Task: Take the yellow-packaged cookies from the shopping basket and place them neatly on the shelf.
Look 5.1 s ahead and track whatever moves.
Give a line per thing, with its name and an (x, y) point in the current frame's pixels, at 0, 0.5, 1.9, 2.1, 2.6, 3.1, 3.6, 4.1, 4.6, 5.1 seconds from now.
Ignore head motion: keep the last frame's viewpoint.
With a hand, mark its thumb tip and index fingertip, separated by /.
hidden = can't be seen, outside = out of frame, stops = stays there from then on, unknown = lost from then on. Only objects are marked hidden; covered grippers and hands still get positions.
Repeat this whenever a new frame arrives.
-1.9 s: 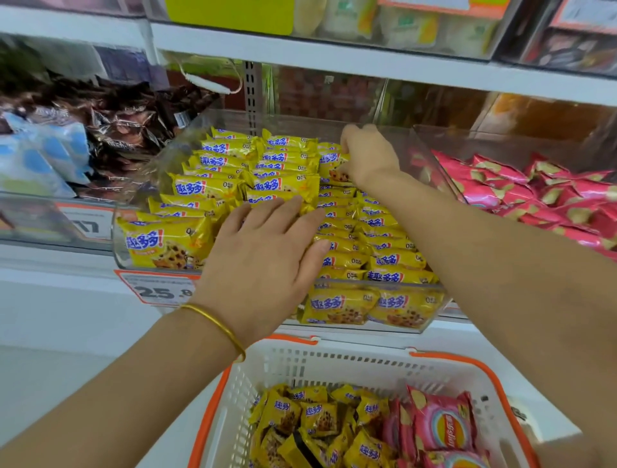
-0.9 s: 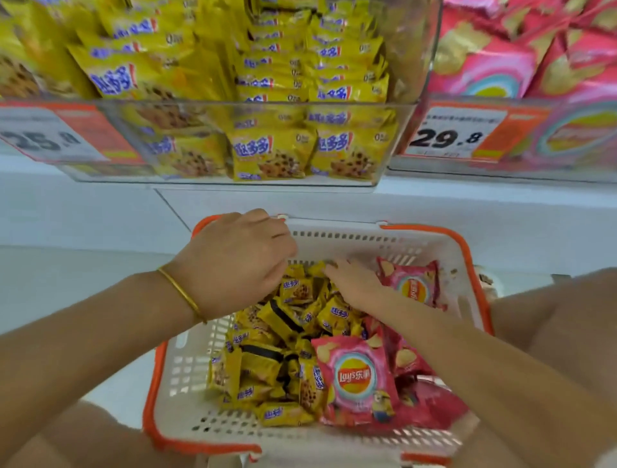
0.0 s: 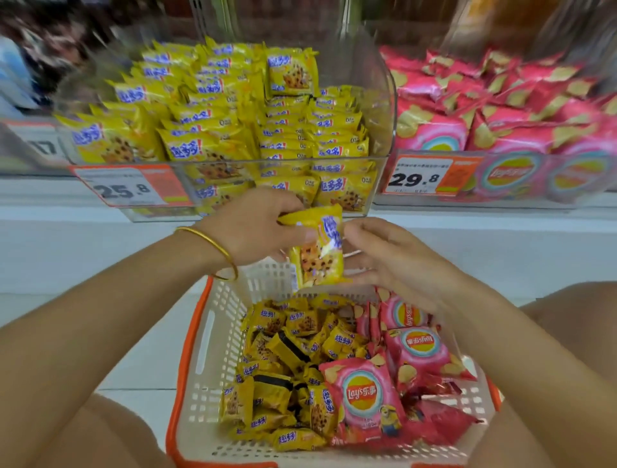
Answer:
yellow cookie packet: (316, 246) (301, 68) (289, 105) (289, 105) (289, 105) (289, 105) hidden hidden hidden hidden
yellow cookie packet: (331, 302) (331, 302) (321, 298) (318, 302) (304, 275) (295, 50) (283, 86) stops
yellow cookie packet: (341, 344) (341, 344) (341, 344) (341, 344) (341, 344) (341, 344) (341, 344) (341, 344) (334, 343) (305, 284)
left hand: (317, 231)/(306, 232) (251, 121)/(243, 103) (281, 271)/(276, 277) (280, 272)/(277, 279) (310, 265)/(297, 251) (256, 111)/(239, 81) (255, 126)/(246, 115) (282, 195)/(286, 186) (287, 282)/(285, 288) (313, 281)/(306, 265)
right hand: (339, 233)/(329, 236) (322, 62)/(325, 34) (343, 306)/(324, 302) (336, 308)/(324, 306) (315, 256)/(310, 248) (299, 59)/(319, 30) (286, 91)/(283, 70) (323, 163)/(313, 155) (347, 330)/(337, 328) (310, 268)/(314, 262)

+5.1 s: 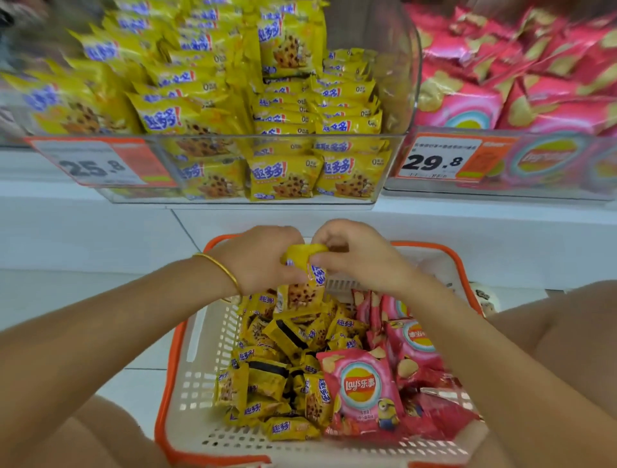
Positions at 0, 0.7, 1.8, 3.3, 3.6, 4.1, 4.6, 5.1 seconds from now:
yellow cookie packet: (303, 277) (298, 44) (284, 62) hidden hidden hidden hidden hidden
yellow cookie packet: hidden hidden hidden (346, 60) (344, 41) (342, 25) (335, 6) (341, 22)
left hand: (312, 274)/(305, 256) (243, 105)/(234, 84) (267, 281)/(262, 280) (286, 38)/(286, 17) (283, 50)/(273, 41) (289, 57)/(287, 38) (292, 65)/(287, 67) (290, 279)/(290, 273)
right hand: (309, 260)/(313, 254) (300, 51)/(310, 9) (338, 289)/(329, 286) (315, 53)/(351, 42) outside outside outside (350, 313)/(328, 311)

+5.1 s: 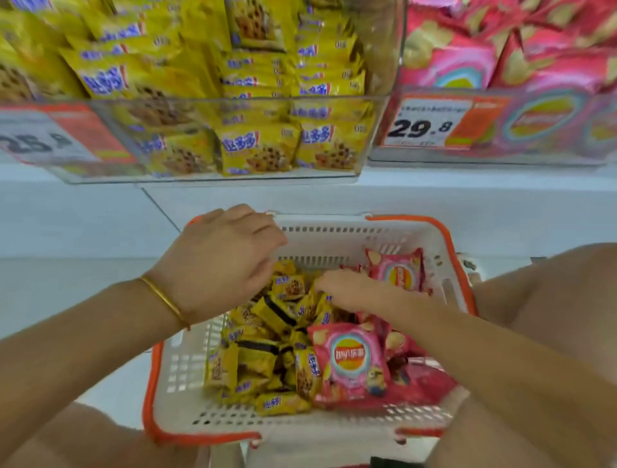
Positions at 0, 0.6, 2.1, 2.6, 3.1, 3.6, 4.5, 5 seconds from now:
yellow cookie packet: hidden (310, 265) outside outside outside outside hidden hidden
yellow cookie packet: hidden (331, 303) (331, 303) (331, 303) (325, 308) (302, 261) outside outside
left hand: (270, 260)/(272, 254) (299, 260)/(298, 227) (244, 58)/(230, 64) (285, 193)/(285, 186) (281, 235)/(277, 234) (306, 254)/(295, 235) (242, 54)/(227, 64) (242, 52)/(229, 63)
right hand: (338, 290)/(316, 288) (303, 273)/(301, 251) outside (330, 241)/(313, 237) (341, 295)/(330, 288) (308, 249)/(310, 239) outside outside

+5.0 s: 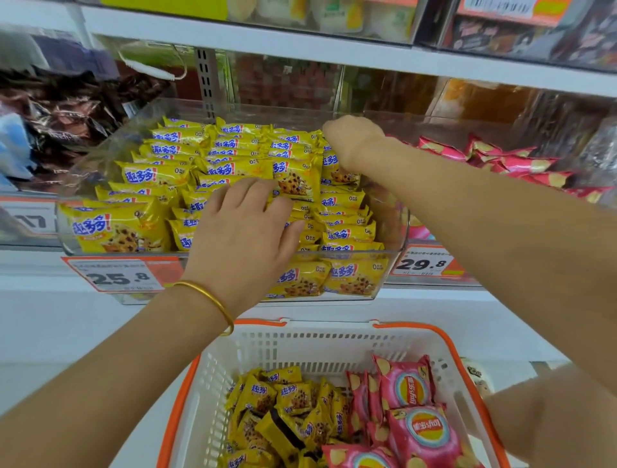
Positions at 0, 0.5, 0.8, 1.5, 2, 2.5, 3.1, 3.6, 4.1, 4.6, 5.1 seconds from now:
yellow cookie packet: hidden hidden hidden (332, 385) (374, 205) (343, 173) (346, 180) (346, 180) (346, 180) (346, 180) hidden
yellow cookie packet: hidden hidden hidden hidden hidden hidden hidden (324, 399) (325, 405) (327, 341) (350, 178)
left hand: (296, 221)/(279, 218) (313, 282)/(309, 273) (275, 365)/(271, 361) (321, 371)/(317, 336) (322, 216)/(315, 186) (308, 236)/(286, 227) (320, 262)/(317, 247) (288, 363)/(294, 355) (299, 365)/(297, 357) (339, 322)/(345, 307) (303, 235)/(285, 219)
right hand: (350, 150)/(337, 142) (361, 269)/(342, 260) (327, 398)/(316, 397) (335, 387)/(336, 376) (353, 194)/(390, 192) (343, 164)/(333, 146) (382, 193)/(362, 176) (348, 405)/(328, 398) (342, 394)/(330, 389) (331, 354)/(341, 346) (346, 162)/(346, 164)

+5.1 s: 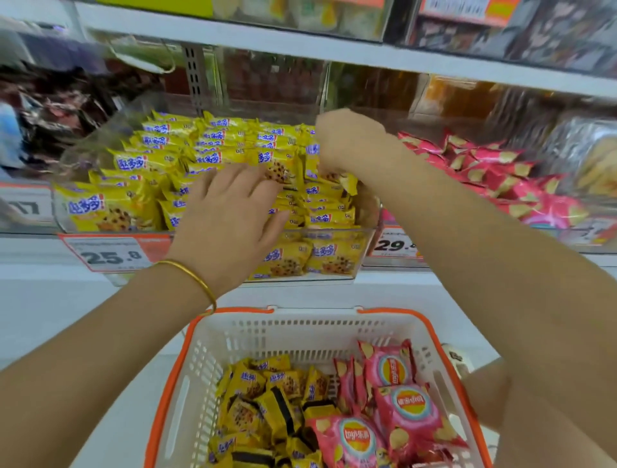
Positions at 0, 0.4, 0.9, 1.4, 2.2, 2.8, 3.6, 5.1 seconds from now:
yellow cookie packet: (330, 166) (322, 168) (323, 176) (325, 184) stops
yellow cookie packet: hidden hidden hidden (285, 412) (309, 355) (289, 174) (275, 178) (276, 176)
left hand: (285, 214)/(269, 202) (279, 215)/(264, 205) (278, 215)/(274, 202) (238, 372)/(235, 367) (313, 329)/(300, 329) (262, 208)/(256, 196) (260, 207)/(256, 198) (296, 360)/(290, 337)
right hand: (326, 150)/(326, 151) (322, 171)/(315, 138) (333, 162)/(320, 125) (286, 419)/(294, 413) (302, 356)/(311, 320) (288, 178)/(294, 152) (281, 174)/(283, 161) (302, 357)/(303, 340)

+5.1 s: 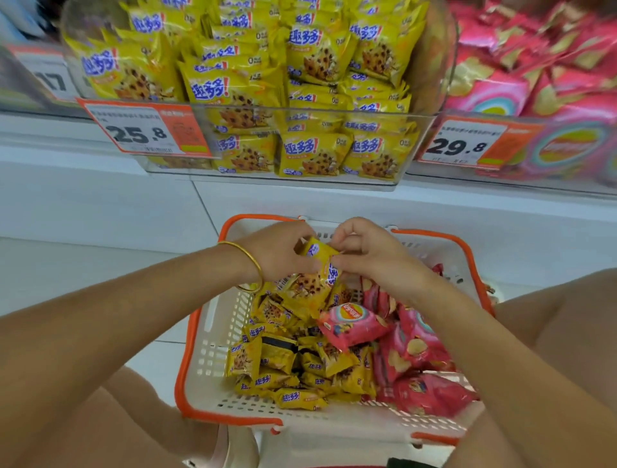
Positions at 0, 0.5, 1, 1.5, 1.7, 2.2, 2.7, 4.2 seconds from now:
yellow cookie packet: (313, 277) (382, 29) (375, 53) (375, 55) (377, 61) (377, 61) (377, 61) hidden
yellow cookie packet: hidden hidden hidden hidden hidden (281, 337) (297, 293) (314, 52)
left hand: (324, 261)/(319, 242) (371, 41)/outside (328, 86)/(314, 86) (325, 90)/(317, 85) (318, 119)/(321, 114) (252, 275)/(244, 280) (285, 300)/(297, 268) (290, 181)/(292, 168)
right hand: (330, 260)/(333, 244) (378, 55)/(394, 24) (410, 18)/(391, 10) (403, 30)/(395, 13) (404, 39)/(389, 16) (270, 367)/(280, 333) (300, 286)/(293, 294) (328, 44)/outside

